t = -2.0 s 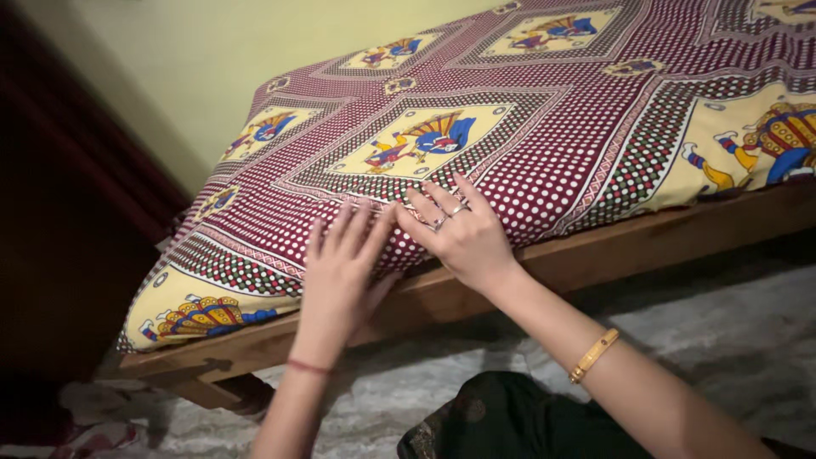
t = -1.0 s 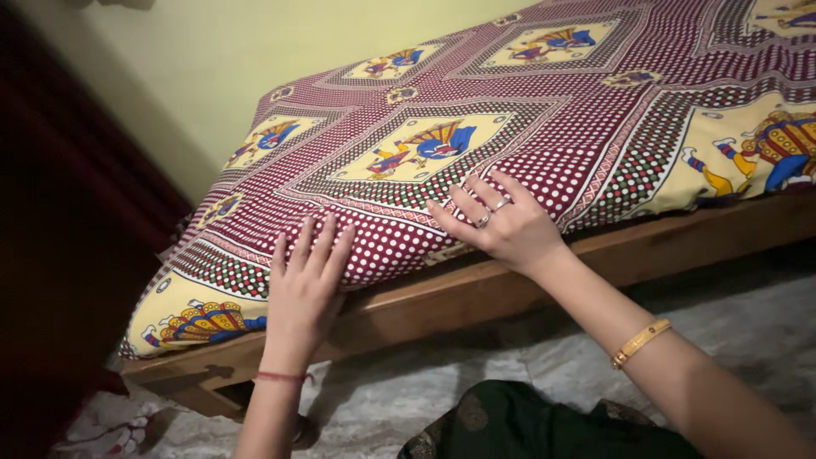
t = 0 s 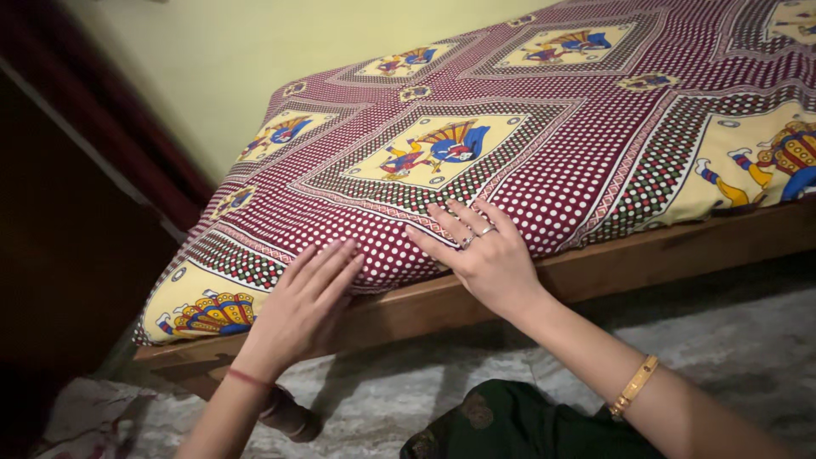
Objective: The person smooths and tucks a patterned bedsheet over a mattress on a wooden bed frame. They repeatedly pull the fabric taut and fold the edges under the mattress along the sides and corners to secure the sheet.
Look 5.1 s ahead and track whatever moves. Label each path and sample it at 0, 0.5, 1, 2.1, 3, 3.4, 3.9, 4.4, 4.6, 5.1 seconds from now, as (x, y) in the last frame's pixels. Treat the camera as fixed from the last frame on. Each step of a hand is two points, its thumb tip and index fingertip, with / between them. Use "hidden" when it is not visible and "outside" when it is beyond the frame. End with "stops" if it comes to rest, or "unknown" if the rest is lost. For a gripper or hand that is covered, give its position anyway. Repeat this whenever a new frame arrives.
maroon and yellow patterned bedsheet: (516, 138) (514, 138) (510, 144) (488, 149) (486, 153) (510, 143) (523, 149) (561, 133) (573, 125) (608, 120)
left hand: (347, 300)/(361, 256) (324, 289)/(357, 248) (322, 298)/(349, 273) (274, 307)/(259, 267) (240, 298)/(236, 263) (331, 307)/(302, 263) (421, 250)/(400, 206) (655, 118)/(629, 91) (614, 116)/(589, 101) (612, 115)/(601, 100)
right hand: (448, 251)/(413, 228) (448, 314)/(399, 244) (388, 341)/(384, 291) (415, 337)/(409, 292) (423, 334)/(418, 297) (427, 302)/(408, 241) (768, 135)/(801, 110) (653, 135)/(665, 117) (812, 96)/outside (655, 102)/(658, 84)

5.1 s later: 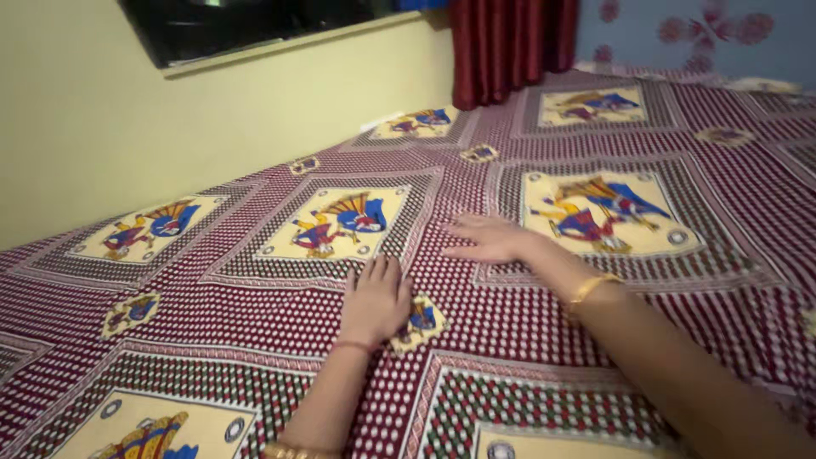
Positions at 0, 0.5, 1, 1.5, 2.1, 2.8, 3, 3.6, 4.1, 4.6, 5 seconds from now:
maroon and yellow patterned bedsheet: (408, 280) (397, 289) (375, 296) (361, 304) (376, 334) (404, 330) (395, 321) (389, 419) (372, 393) (383, 400) (375, 360)
left hand: (409, 281)/(394, 258) (408, 284)/(378, 257) (394, 292)/(351, 267) (385, 375)/(343, 348) (417, 423)/(360, 377) outside outside outside outside outside (445, 455)/(397, 437)
right hand: (449, 256)/(448, 227) (593, 179)/(615, 150) (519, 241)/(517, 210) (635, 230)/(657, 219) (670, 304)/(706, 275) (654, 352)/(640, 339) (678, 352)/(661, 330) outside outside/(444, 451) outside outside

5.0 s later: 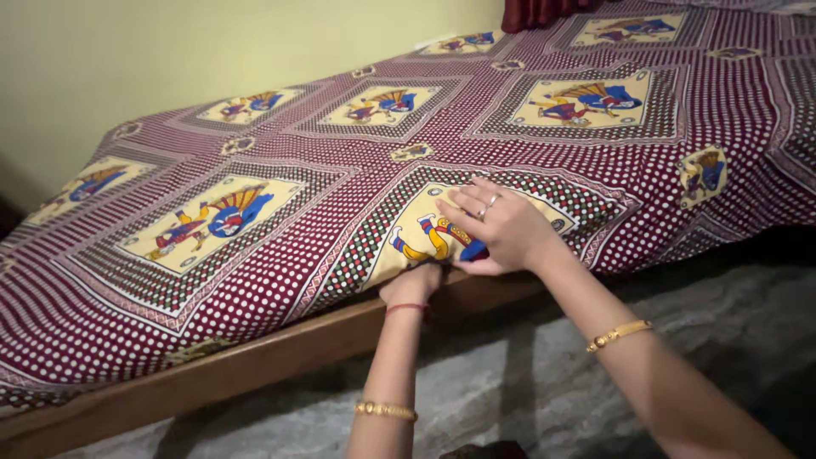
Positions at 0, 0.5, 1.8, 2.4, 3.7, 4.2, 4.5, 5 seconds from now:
maroon and yellow patterned bedsheet: (408, 168) (418, 156) (419, 152) (419, 158) (373, 162) (372, 166) (374, 172) (363, 171)
left hand: (444, 253)/(417, 248) (441, 213)/(439, 196) (427, 194)/(441, 181) (448, 212)/(459, 201) (347, 268)/(333, 239) (349, 279)/(333, 239) (304, 321)/(299, 260) (295, 309)/(297, 256)
right hand: (466, 256)/(440, 201) (484, 198)/(459, 165) (470, 237)/(474, 228) (462, 238)/(466, 233) (361, 289)/(338, 237) (368, 286)/(339, 232) (366, 272)/(339, 243) (365, 278)/(331, 238)

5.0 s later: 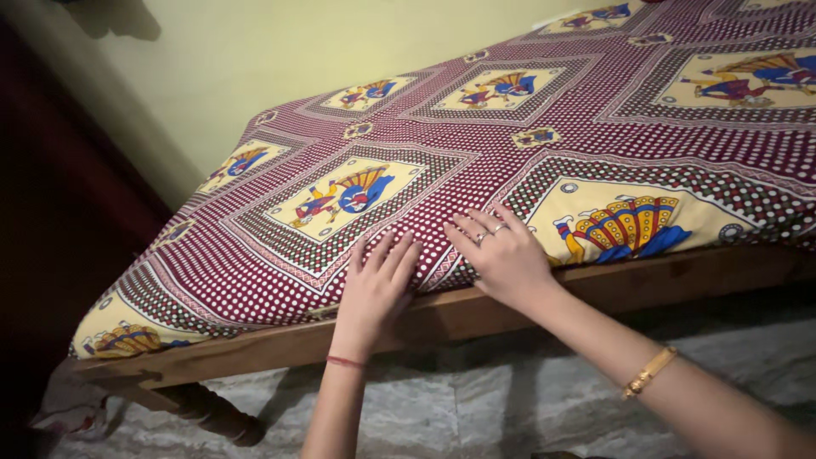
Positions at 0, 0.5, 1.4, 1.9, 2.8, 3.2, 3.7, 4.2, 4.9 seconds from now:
maroon and yellow patterned bedsheet: (485, 163) (483, 161) (480, 164) (485, 160) (550, 154) (562, 148) (559, 147) (550, 147) (538, 150)
left hand: (408, 294)/(415, 243) (429, 304)/(406, 253) (331, 303)/(342, 259) (401, 324)/(370, 281) (565, 221)/(530, 191) (662, 203)/(655, 175) (665, 199)/(651, 177) (635, 161)/(626, 173) (633, 162)/(622, 173)
right hand: (477, 271)/(449, 229) (439, 278)/(409, 243) (443, 291)/(417, 254) (501, 320)/(467, 291) outside (674, 194)/(681, 169) outside outside (813, 207)/outside

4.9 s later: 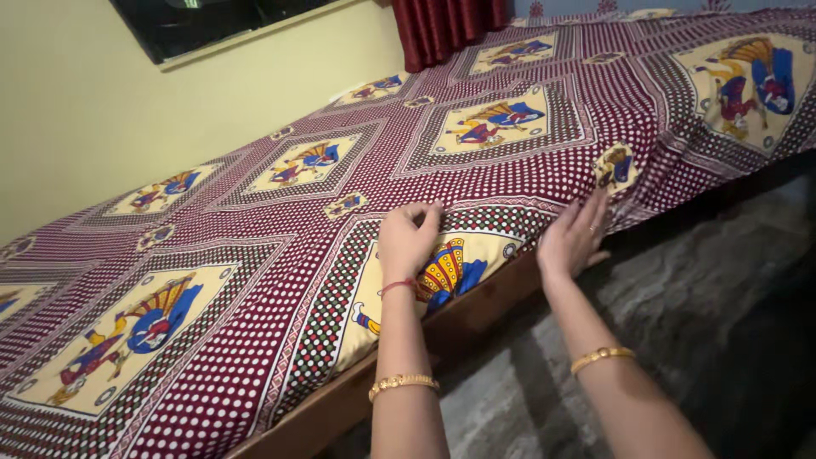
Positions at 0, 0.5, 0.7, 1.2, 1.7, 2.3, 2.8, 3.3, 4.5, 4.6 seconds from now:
maroon and yellow patterned bedsheet: (357, 210) (362, 208) (367, 205) (372, 206) (374, 206) (378, 198) (370, 203) (358, 212) (367, 211) (367, 209)
left hand: (438, 204)/(434, 214) (440, 205)/(436, 216) (461, 217)/(441, 207) (491, 273)/(489, 204) (482, 252)/(482, 198) (492, 264)/(505, 228) (494, 259)/(503, 226) (493, 256)/(501, 223) (481, 242)/(469, 226) (479, 236)/(469, 221)
right hand: (567, 203)/(601, 189) (504, 258)/(532, 233) (499, 262)/(516, 252) (504, 262)/(510, 257) (505, 261)/(510, 257) (494, 251)/(501, 242) (490, 255)/(496, 252) (540, 208)/(509, 189) (511, 185)/(482, 180) (514, 185)/(485, 177)

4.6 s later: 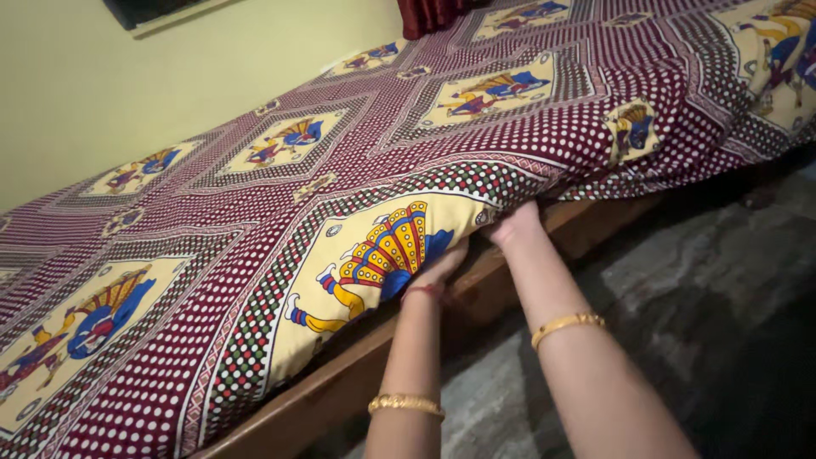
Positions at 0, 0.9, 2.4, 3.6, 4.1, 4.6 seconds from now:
maroon and yellow patterned bedsheet: (344, 189) (333, 185) (336, 184) (316, 182) (335, 184) (336, 174)
left hand: (468, 222)/(459, 205) (473, 224)/(470, 215) (427, 223)/(425, 186) (465, 254)/(434, 194) (466, 257)/(436, 202) (483, 245)/(434, 191)
right hand: (508, 165)/(477, 155) (490, 200)/(514, 181) (500, 247)/(518, 225) (492, 231)/(548, 160) (552, 208)/(578, 181) (552, 203)/(573, 191)

